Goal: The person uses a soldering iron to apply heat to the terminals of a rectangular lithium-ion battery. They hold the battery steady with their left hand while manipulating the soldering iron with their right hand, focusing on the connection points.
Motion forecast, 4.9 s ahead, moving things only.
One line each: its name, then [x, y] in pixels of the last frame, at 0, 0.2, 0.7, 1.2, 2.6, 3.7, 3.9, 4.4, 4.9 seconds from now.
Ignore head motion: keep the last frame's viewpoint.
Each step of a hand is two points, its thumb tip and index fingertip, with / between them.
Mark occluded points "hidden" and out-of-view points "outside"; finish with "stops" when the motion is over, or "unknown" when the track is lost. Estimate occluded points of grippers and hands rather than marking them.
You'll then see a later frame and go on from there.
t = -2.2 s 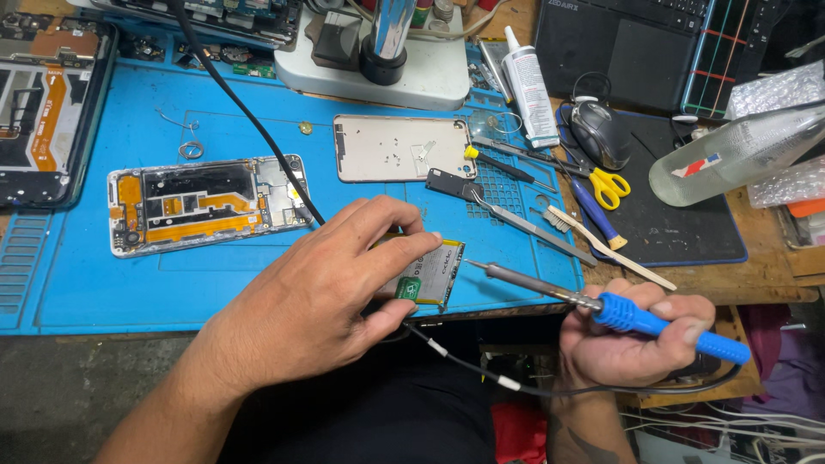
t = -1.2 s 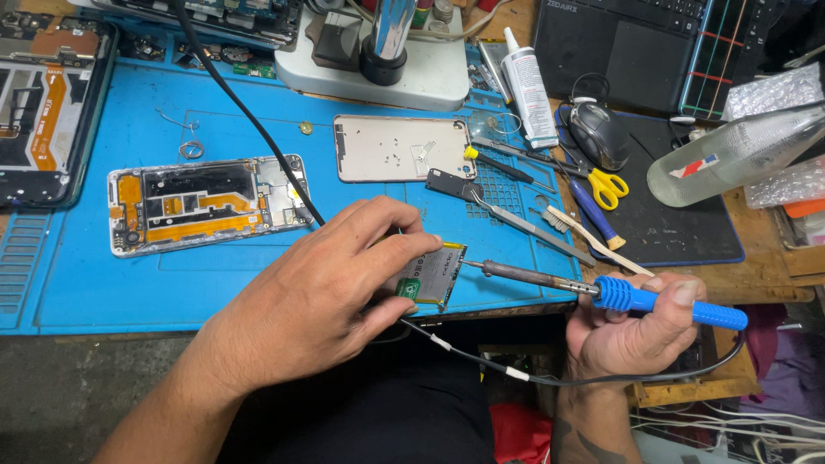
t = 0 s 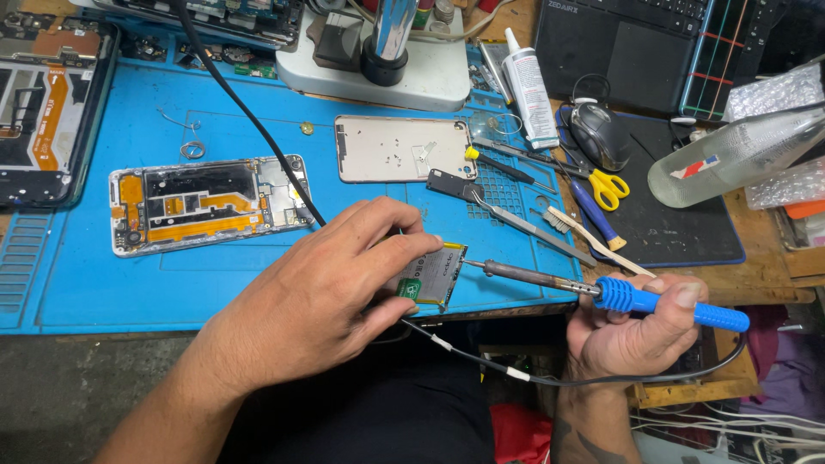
blue-handled soldering iron: [607, 294] [607, 294] [610, 293] [608, 294] [579, 343] [573, 397] [589, 412] [577, 393] [580, 399]
yellow-edged phone battery: [420, 272] [420, 272] [421, 272] [422, 273] [395, 294] [389, 287] stops
left hand: [410, 313]/[434, 246] [408, 314]/[435, 246] [410, 313]/[434, 246] [409, 315]/[433, 245] [382, 328]/[418, 239] [308, 356]/[334, 320] [315, 360]/[342, 317] [345, 356]/[373, 311] [344, 342]/[361, 322]
right hand: [703, 294]/[649, 301] [701, 293]/[652, 302] [707, 297]/[651, 301] [706, 295]/[650, 304] [627, 349]/[622, 360] [590, 436]/[616, 419] [633, 433]/[612, 435] [619, 404]/[608, 420] [615, 417]/[616, 425]

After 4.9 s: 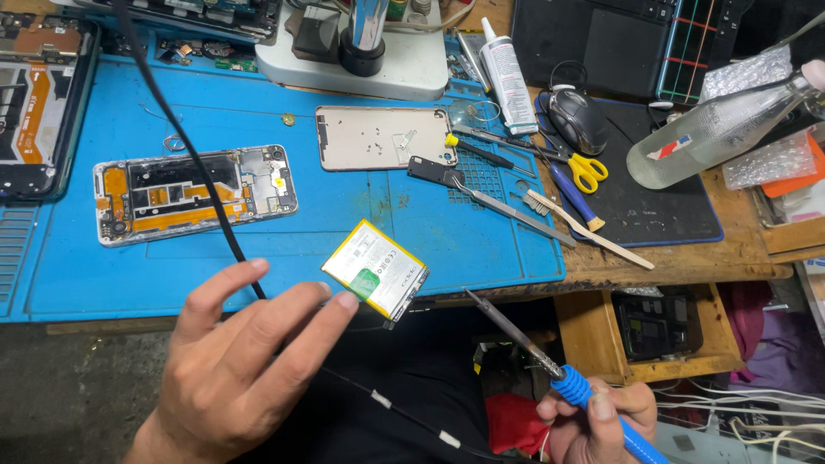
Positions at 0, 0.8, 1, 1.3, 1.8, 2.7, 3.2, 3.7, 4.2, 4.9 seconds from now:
blue-handled soldering iron: [570, 382] [592, 314] [588, 306] [575, 298] [574, 305] [576, 304] [572, 297] [572, 290] stops
left hand: [331, 325]/[346, 304] [414, 345]/[336, 232] [406, 345]/[353, 240] [405, 333]/[345, 237] [403, 320]/[356, 242] [405, 324]/[366, 254] [392, 340]/[398, 280] [386, 321]/[408, 295] [395, 314]/[411, 291] [395, 313]/[411, 293]
right hand: [604, 397]/[606, 405] [623, 351]/[624, 331] [652, 323]/[631, 306] [651, 303]/[626, 290] [651, 305]/[621, 296] [651, 296]/[623, 294] [652, 284]/[619, 286] [657, 283]/[623, 283] [649, 280]/[614, 281] [645, 277]/[613, 283]

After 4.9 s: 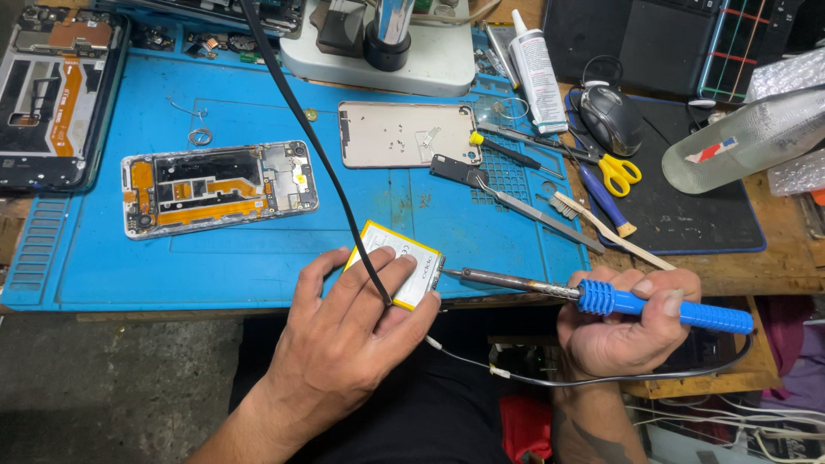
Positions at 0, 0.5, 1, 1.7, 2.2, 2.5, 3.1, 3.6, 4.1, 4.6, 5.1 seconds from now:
blue-handled soldering iron: [590, 296] [590, 295] [590, 296] [590, 297] [590, 297] [589, 298] [588, 295] [589, 297] [605, 309] stops
yellow-edged phone battery: [394, 264] [393, 263] [393, 265] [393, 263] [393, 263] [393, 264] [393, 265] [396, 268] [393, 280] [401, 280] [403, 280]
left hand: [411, 315]/[428, 296] [410, 318]/[428, 295] [409, 317]/[427, 294] [409, 317]/[427, 294] [410, 318]/[427, 296] [409, 317]/[426, 294] [405, 312]/[422, 297] [414, 330]/[388, 314] [381, 314]/[379, 238] [388, 318]/[395, 237] [389, 321]/[397, 240]
right hand: [679, 289]/[642, 292] [680, 291]/[641, 291] [680, 289]/[640, 290] [679, 291]/[640, 291] [678, 292]/[641, 292] [675, 291]/[639, 294] [677, 291]/[639, 294] [680, 295]/[643, 292] [704, 315]/[657, 306] [704, 315]/[656, 306] [703, 306]/[656, 302]

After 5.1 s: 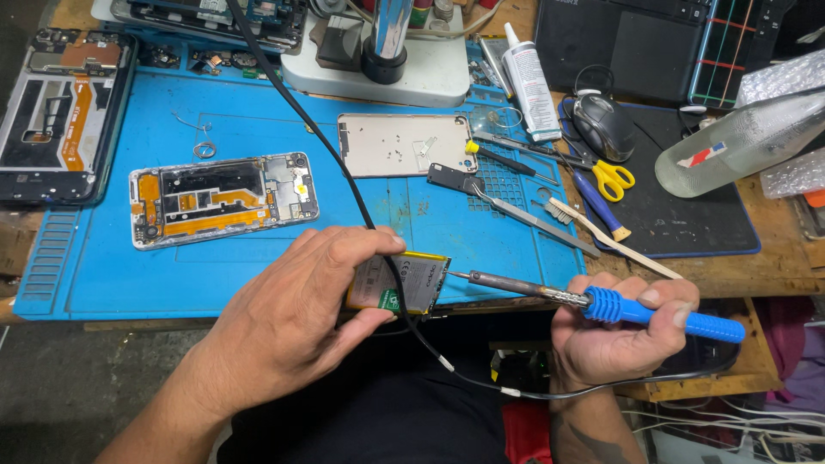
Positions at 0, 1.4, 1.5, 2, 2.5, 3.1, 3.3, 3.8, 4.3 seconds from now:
yellow-edged phone battery: [398, 281] [395, 281] [388, 280] [374, 292] stops
left hand: [386, 321]/[391, 242] [387, 325]/[381, 234] [382, 327]/[372, 233] [370, 333]/[363, 250] stops
right hand: [691, 300]/[647, 299] [697, 308]/[650, 301] [695, 307]/[648, 300] [672, 300]/[636, 299] [668, 301]/[632, 299] [687, 306]/[641, 297] [684, 302]/[640, 296] [677, 301]/[633, 295] [676, 301]/[632, 295]

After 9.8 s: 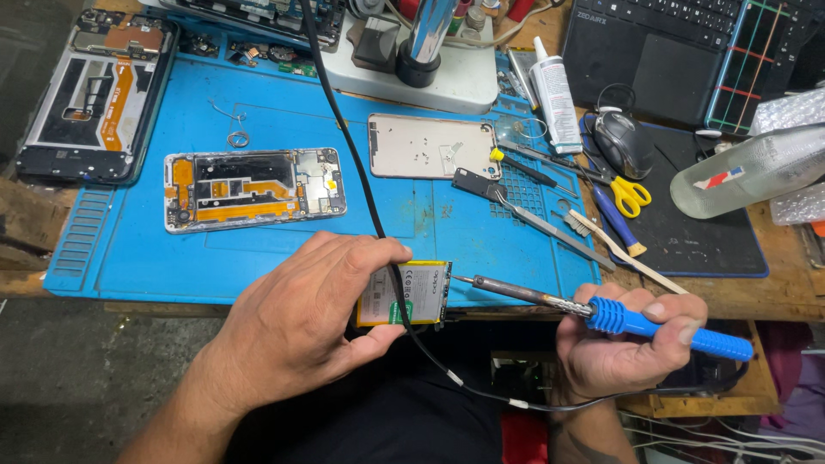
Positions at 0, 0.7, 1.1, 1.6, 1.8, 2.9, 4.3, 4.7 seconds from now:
left hand: [395, 338]/[399, 253] [395, 338]/[399, 253] [394, 337]/[399, 256] [392, 335]/[402, 266] [392, 337]/[401, 263] [396, 331]/[397, 277] stops
right hand: [698, 323]/[652, 311] [696, 323]/[650, 311] [703, 328]/[656, 314] [705, 327]/[658, 313] [705, 324]/[655, 310] [732, 327]/[671, 301] stops

